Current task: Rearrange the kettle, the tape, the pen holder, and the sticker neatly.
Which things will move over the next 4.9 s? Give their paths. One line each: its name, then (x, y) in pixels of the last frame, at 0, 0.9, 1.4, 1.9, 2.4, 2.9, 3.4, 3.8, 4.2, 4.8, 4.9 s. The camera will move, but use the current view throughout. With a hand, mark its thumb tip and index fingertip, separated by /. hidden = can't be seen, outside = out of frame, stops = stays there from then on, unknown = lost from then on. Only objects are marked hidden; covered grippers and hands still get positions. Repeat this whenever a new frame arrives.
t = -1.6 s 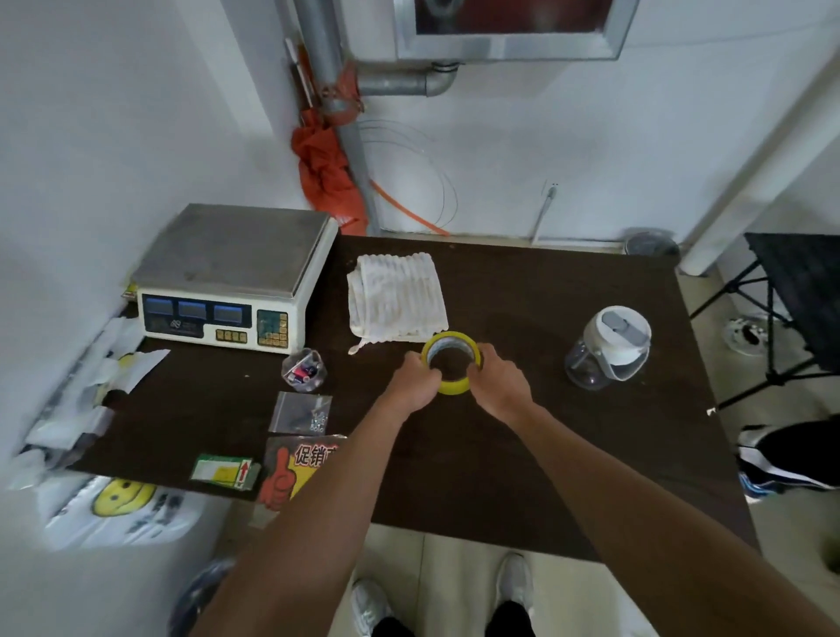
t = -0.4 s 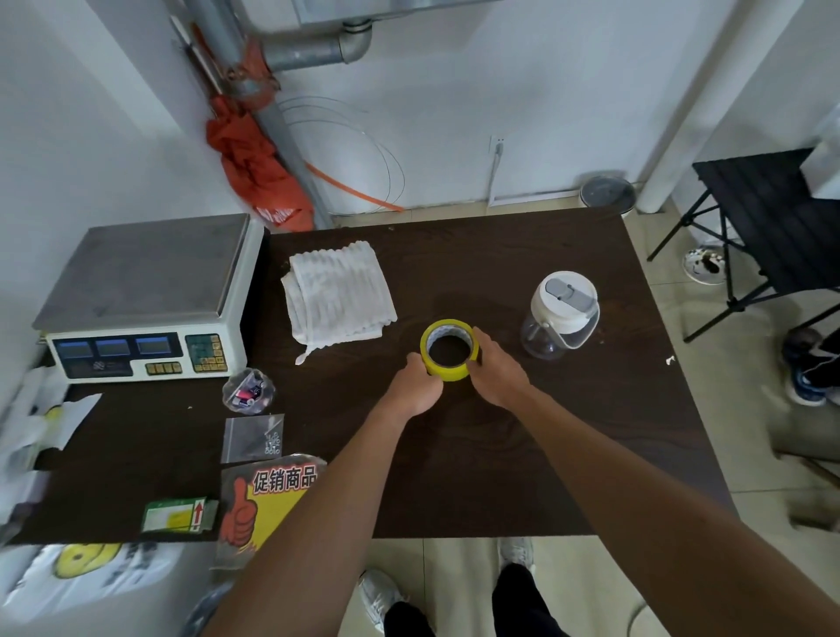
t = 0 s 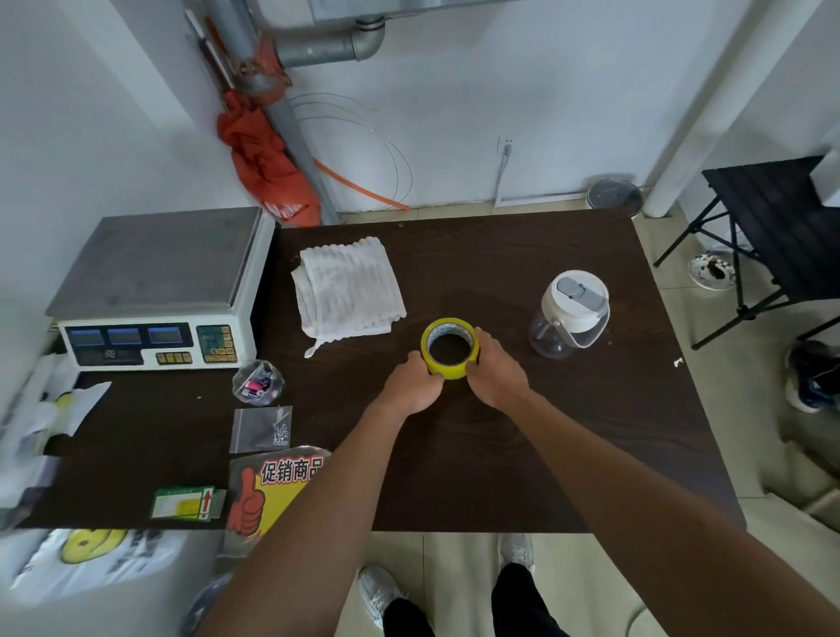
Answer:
green and yellow label sticker pack: (188, 503) (188, 503) (188, 503) (188, 503) (178, 510) (184, 513) (164, 530) (192, 455) (321, 400) (422, 432) (424, 436)
left hand: (441, 375)/(421, 358) (354, 376)/(356, 394) (183, 447)/(190, 434) (139, 519)/(120, 498) (172, 511)/(155, 478) (169, 521)/(174, 479) (146, 540)/(143, 502) (183, 472)/(176, 462) (312, 418)/(299, 400) (403, 444)/(396, 428) (402, 447)/(398, 431)
right hand: (471, 361)/(472, 333) (395, 336)/(394, 316) (239, 404)/(249, 401) (178, 486)/(189, 468) (182, 514)/(198, 492) (186, 519)/(206, 490) (168, 537)/(180, 515) (209, 461)/(200, 438) (341, 409)/(336, 385) (435, 438)/(434, 420) (437, 443)/(435, 424)

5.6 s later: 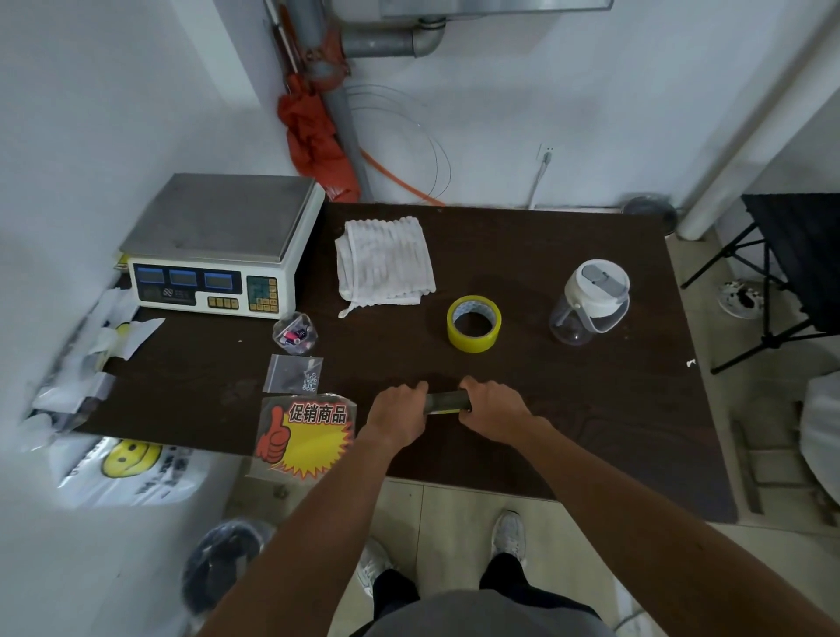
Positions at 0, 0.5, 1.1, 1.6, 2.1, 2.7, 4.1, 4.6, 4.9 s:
green and yellow label sticker pack: (446, 402) (443, 395) (437, 384) (405, 366) (387, 344) (392, 341) (408, 415) stops
left hand: (425, 412)/(424, 392) (419, 406)/(418, 385) (422, 392)/(412, 386) (392, 371)/(387, 376) (372, 348)/(368, 360) (379, 341)/(371, 355) (394, 412)/(375, 413) (387, 411)/(375, 429) (353, 389)/(351, 409)
right hand: (461, 411)/(464, 391) (461, 402)/(465, 381) (460, 387)/(459, 383) (425, 359)/(434, 354) (407, 345)/(405, 337) (409, 337)/(410, 341) (423, 412)/(440, 406) (422, 409)/(438, 402) (420, 374)/(428, 371)

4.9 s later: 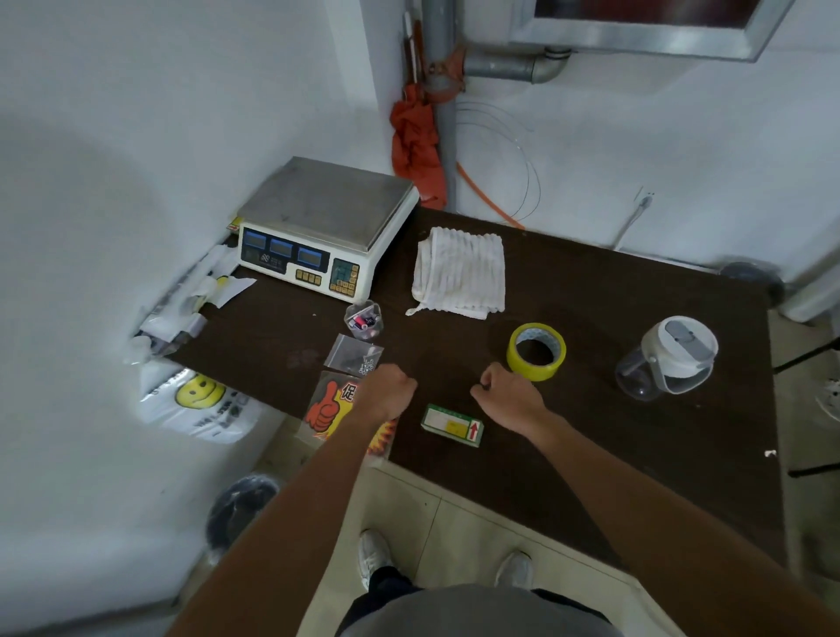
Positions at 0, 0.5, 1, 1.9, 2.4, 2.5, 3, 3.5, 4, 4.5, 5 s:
small clear pen holder: (364, 319) (364, 319) (364, 319) (391, 312) (450, 331) (454, 334) (456, 343) stops
left hand: (408, 385)/(402, 403) (367, 347)/(363, 361) (365, 335)/(340, 325) (398, 324)/(382, 320) (462, 345)/(439, 334) (464, 349)/(441, 335) (466, 360)/(447, 350) (463, 359)/(443, 341) (433, 342)/(416, 335) (344, 324)/(339, 338) (336, 346)/(337, 352)
right hand: (474, 386)/(482, 385) (418, 341)/(425, 340) (381, 319)/(394, 307) (401, 303)/(396, 313) (465, 322)/(461, 337) (468, 325)/(464, 342) (469, 335)/(466, 350) (468, 328)/(473, 342) (467, 322)/(468, 319) (387, 334)/(390, 339) (351, 363)/(351, 371)

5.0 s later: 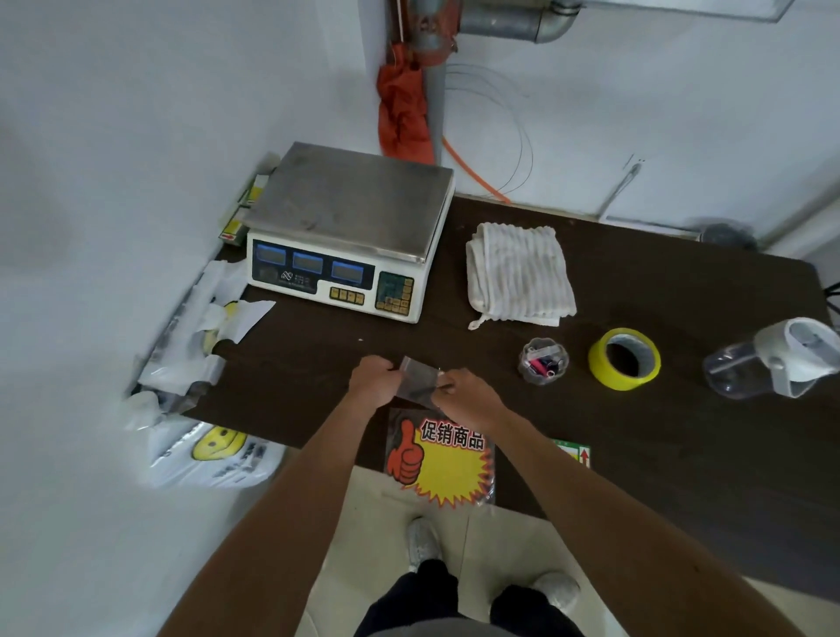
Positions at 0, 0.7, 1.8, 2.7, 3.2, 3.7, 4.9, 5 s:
small clear zip bag of metal parts: (419, 382) (482, 339) (660, 414) (650, 444) stops
yellow and red thumbs-up promo sign pack: (441, 460) (441, 460) (441, 460) (441, 460) (441, 460) (446, 452) (426, 408) (442, 398)
left hand: (401, 375)/(402, 382) (478, 319)/(471, 319) (644, 434)/(648, 438) (632, 430)/(627, 419) (551, 376)/(555, 379) (423, 427)/(421, 425) (397, 413)/(402, 425) (415, 413)/(415, 421)
right hand: (438, 400)/(441, 411) (501, 361)/(500, 337) (675, 432)/(668, 435) (684, 424)/(690, 447) (637, 366)/(631, 368) (493, 425)/(505, 442) (488, 422)/(499, 402) (504, 416)/(512, 397)

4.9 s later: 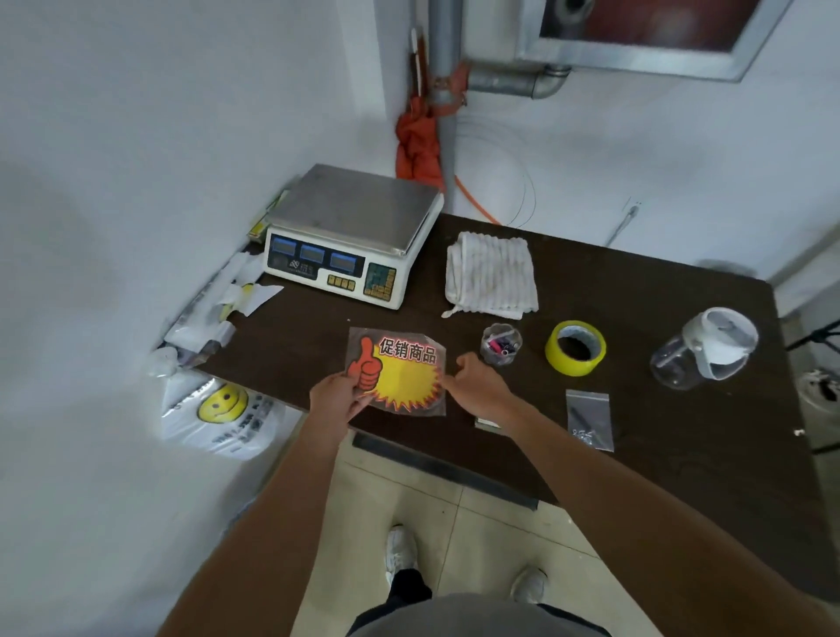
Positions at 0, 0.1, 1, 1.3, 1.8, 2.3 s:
yellow and red thumbs-up promo sign pack: (398, 372) (415, 363) (638, 381) (694, 416) (734, 465) (744, 480)
left hand: (368, 363)/(371, 375) (382, 364)/(382, 370) (575, 370)/(575, 359) (630, 404)/(632, 394) (680, 453)/(674, 456) (663, 465)/(662, 467)
right hand: (441, 373)/(456, 365) (454, 369)/(466, 360) (662, 409)/(667, 402) (715, 442)/(721, 437) (754, 481)/(762, 479) (761, 491)/(781, 492)

